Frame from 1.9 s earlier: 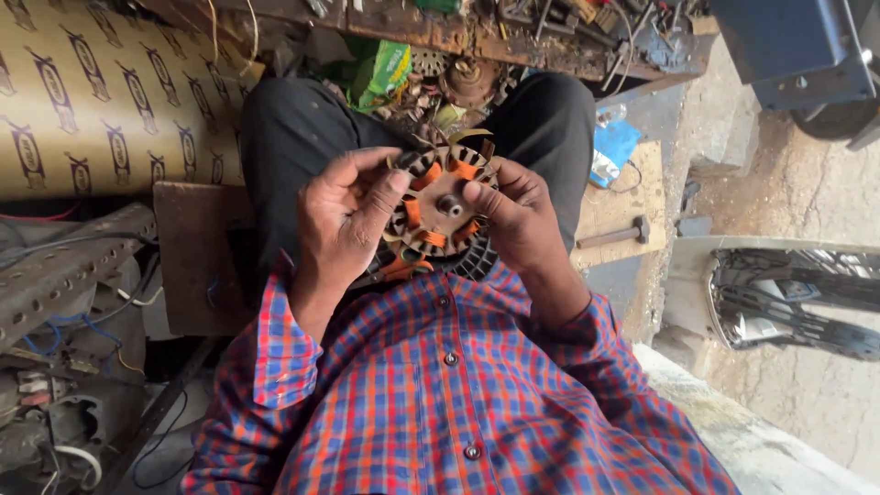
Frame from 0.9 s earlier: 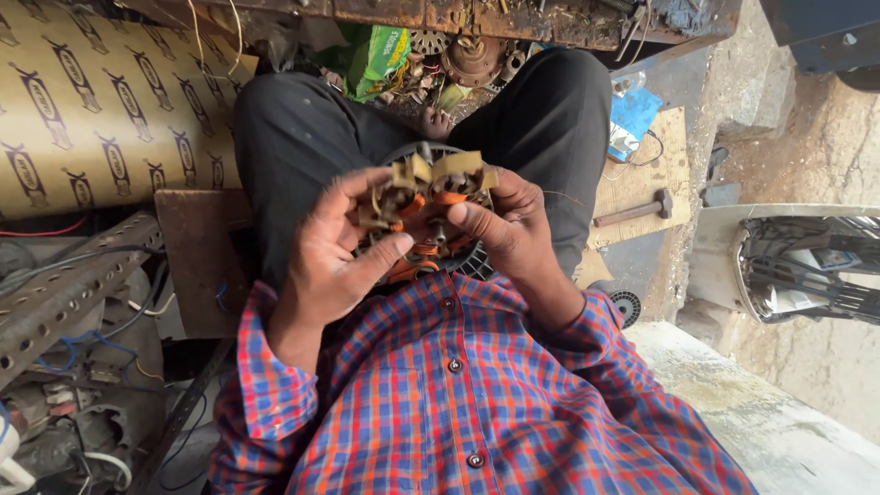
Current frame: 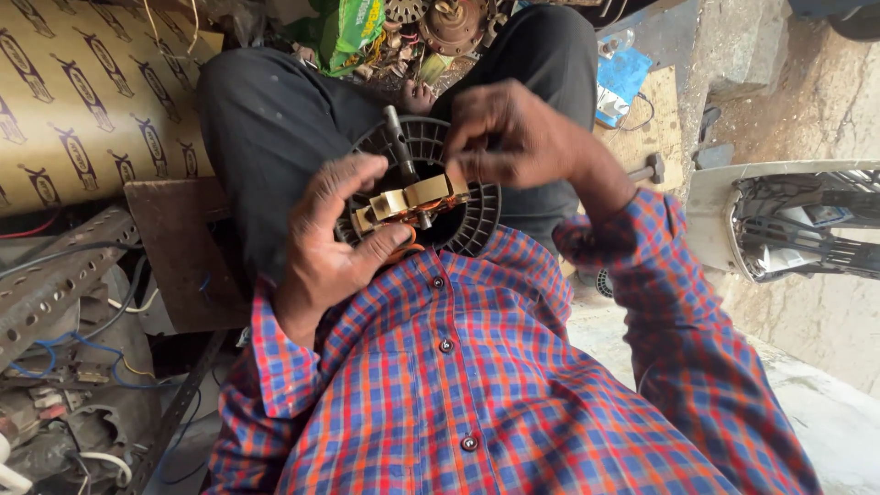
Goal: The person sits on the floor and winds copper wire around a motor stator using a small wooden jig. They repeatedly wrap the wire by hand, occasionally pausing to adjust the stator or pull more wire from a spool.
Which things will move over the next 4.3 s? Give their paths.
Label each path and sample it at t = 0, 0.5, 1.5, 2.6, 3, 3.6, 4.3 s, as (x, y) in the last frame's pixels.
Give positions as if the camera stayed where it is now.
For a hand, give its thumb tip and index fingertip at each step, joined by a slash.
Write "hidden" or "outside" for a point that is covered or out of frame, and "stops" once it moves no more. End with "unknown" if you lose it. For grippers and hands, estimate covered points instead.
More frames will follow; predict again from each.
motor stator with steel shaft: (413, 198) (407, 198) (417, 189) (401, 196) (395, 200) (393, 199) (404, 198)
thin copper wire: (455, 159) (507, 173) hidden hidden hidden hidden hidden
left hand: (397, 224)/(371, 171) (408, 177)/(417, 163) (406, 195)/(401, 188) (417, 211)/(409, 162) (426, 155)/(412, 141) (430, 148)/(413, 124) (426, 158)/(427, 144)
right hand: (455, 173)/(451, 167) (466, 271)/(475, 265) (451, 108)/(455, 101) (485, 168)/(477, 169) (447, 184)/(468, 173) (442, 179)/(438, 178) (454, 245)/(457, 242)

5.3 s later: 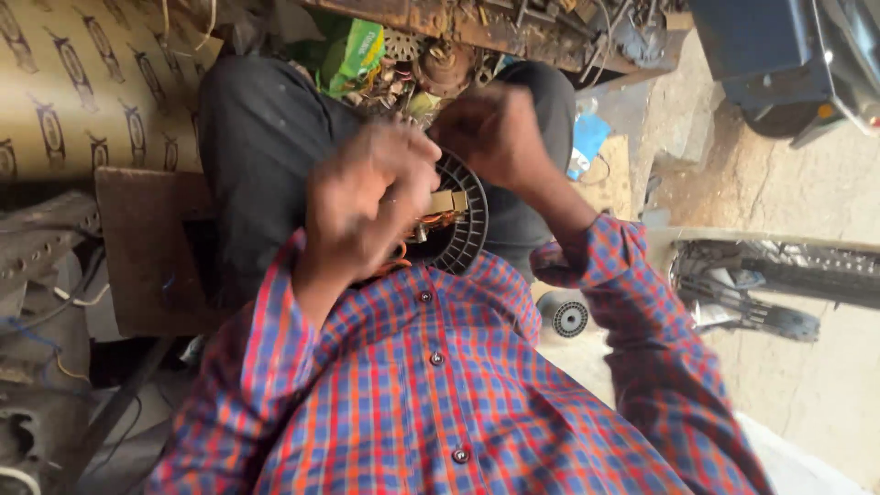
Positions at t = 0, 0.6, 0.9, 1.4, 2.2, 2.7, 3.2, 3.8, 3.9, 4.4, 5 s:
motor stator with steel shaft: (432, 206) (431, 203) (411, 211) (415, 210) (409, 209) (409, 209) (420, 207) (412, 211) (419, 209) (429, 206) (410, 210)
left hand: (422, 198)/(417, 191) (422, 233)/(417, 218) (441, 181)/(439, 166) (437, 168)/(422, 149) (433, 180)/(437, 168) (441, 157)/(424, 145) (416, 238)/(417, 224) (415, 180)/(417, 169) (416, 219)/(424, 209) (424, 212)/(418, 209) (428, 239)/(433, 222)
right hand: (451, 132)/(456, 129) (447, 153)/(450, 142) (446, 250)/(458, 252) (452, 162)/(448, 151) (444, 258)/(455, 260) (447, 134)/(441, 140) (484, 201)/(478, 199) (446, 276)/(439, 264) (484, 272)/(479, 255) (455, 118)/(456, 110) (454, 190)/(455, 180)

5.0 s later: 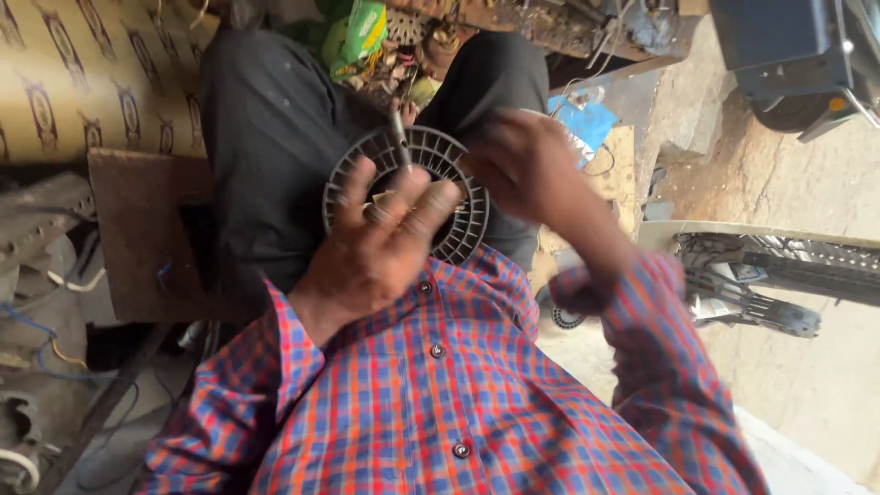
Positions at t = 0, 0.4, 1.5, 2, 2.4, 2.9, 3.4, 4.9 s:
motor stator with steel shaft: (413, 201) (414, 199) (412, 197) (414, 199) (436, 205) (440, 211) (445, 199) (413, 202)
left hand: (431, 230)/(435, 213) (414, 157)/(407, 147) (436, 229)/(435, 215) (412, 218)/(397, 162) (423, 186)/(414, 139) (445, 179)/(438, 171) (445, 179)/(425, 118) (394, 224)/(382, 174)
right hand: (457, 181)/(459, 170) (437, 255)/(442, 251) (468, 170)/(469, 160) (488, 102)/(485, 107) (501, 152)/(445, 159) (487, 158)/(464, 191) (518, 152)/(467, 153) (434, 223)/(440, 198)

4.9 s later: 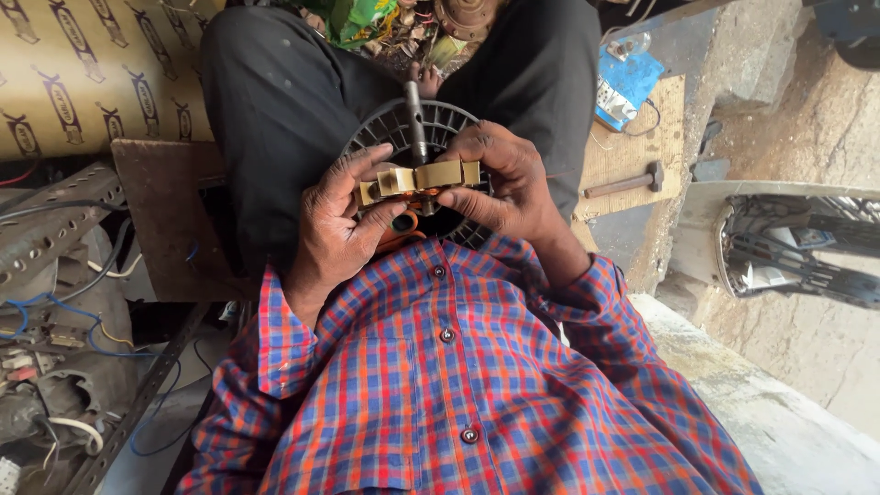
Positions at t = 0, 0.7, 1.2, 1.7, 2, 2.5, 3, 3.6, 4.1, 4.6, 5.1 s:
left hand: (404, 202)/(387, 149) (432, 182)/(415, 166) (429, 200)/(427, 192) (421, 141)/(421, 130) (411, 159)/(411, 153) (424, 204)/(428, 188) (439, 174)/(448, 154) (435, 151)/(443, 137) (453, 122)/(431, 108) (416, 164)/(414, 150) (423, 211)/(432, 202)
right hand: (443, 201)/(449, 173) (448, 109)/(450, 102) (489, 150)/(496, 137) (468, 263)/(456, 242) (469, 88)/(472, 75) (458, 140)/(457, 134) (485, 232)/(471, 230) (454, 249)/(470, 249) (471, 108)/(475, 110) (461, 78)/(459, 77) (517, 164)/(510, 156)

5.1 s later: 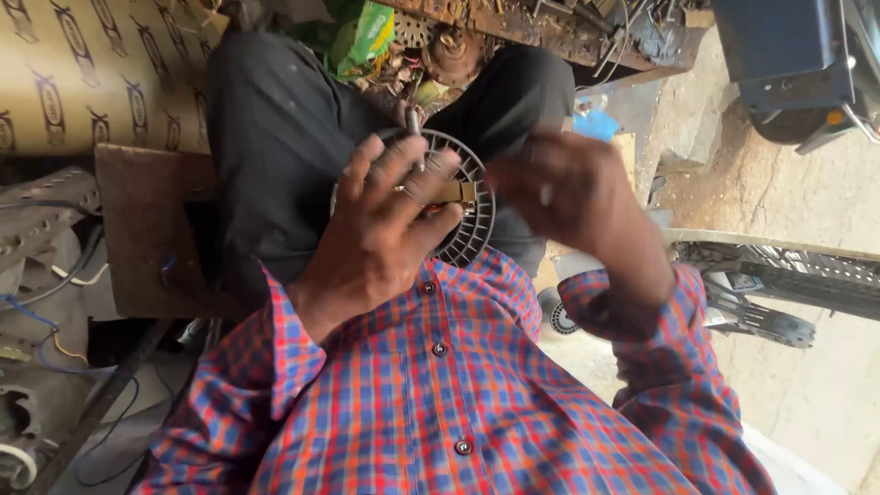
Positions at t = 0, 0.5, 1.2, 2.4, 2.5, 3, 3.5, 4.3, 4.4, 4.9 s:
motor stator with steel shaft: (426, 195) (410, 202) (415, 196) (419, 196) (418, 198) (424, 202) (434, 191) (423, 198) (429, 196) (431, 201)
left hand: (422, 229)/(433, 220) (417, 171)/(422, 162) (437, 162)/(431, 151) (460, 150)/(440, 134) (444, 165)/(438, 153) (450, 145)/(436, 132) (438, 217)/(434, 206) (420, 168)/(424, 159) (437, 210)/(446, 193) (437, 227)/(426, 225)
right hand: (510, 192)/(504, 184) (445, 235)/(447, 227) (445, 221)/(458, 219) (460, 141)/(473, 138) (446, 230)/(464, 232) (464, 122)/(472, 118) (467, 131)/(468, 123) (472, 272)/(454, 259) (486, 257)/(470, 243) (485, 131)/(493, 118)

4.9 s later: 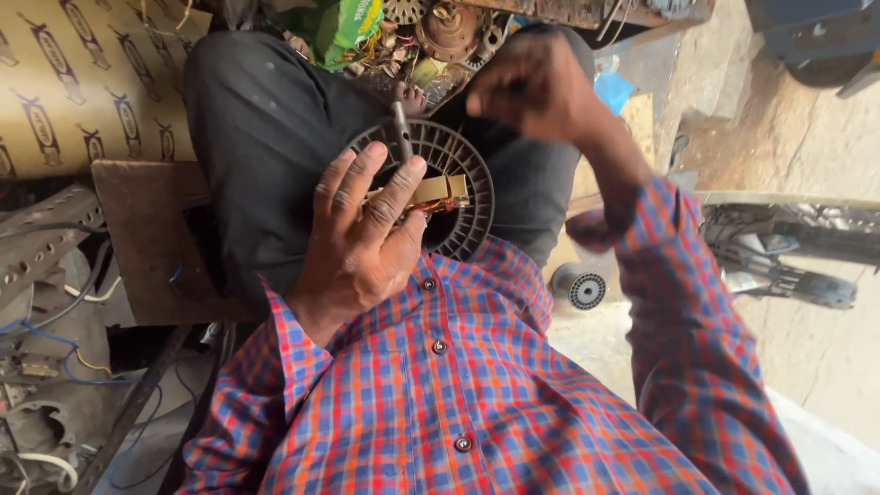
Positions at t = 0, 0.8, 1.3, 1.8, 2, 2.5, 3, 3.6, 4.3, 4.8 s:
motor stator with steel shaft: (419, 193) (427, 193) (416, 198) (366, 208) (347, 211) (337, 196) (389, 202) (420, 191) stops
thin copper wire: (465, 135) (482, 110) (502, 185) (546, 198) (571, 205) (413, 183) (433, 187) (458, 182) (449, 137) hidden
left hand: (427, 220)/(416, 218) (411, 217)/(400, 189) (386, 214)/(380, 169) (334, 219)/(315, 179) (311, 224)/(283, 178) (295, 213)/(276, 165) (367, 204)/(364, 194) (414, 203)/(411, 189) (425, 213)/(425, 199) (445, 211)/(446, 167)
right hand: (475, 110)/(484, 94) (503, 34)/(508, 22) (565, 169)/(577, 168) (670, 192)/(691, 198) (661, 192)/(679, 195) (527, 226)/(527, 233) (546, 223)/(560, 197) (462, 190)/(448, 174) (458, 100)/(468, 93) (480, 250)/(487, 226)

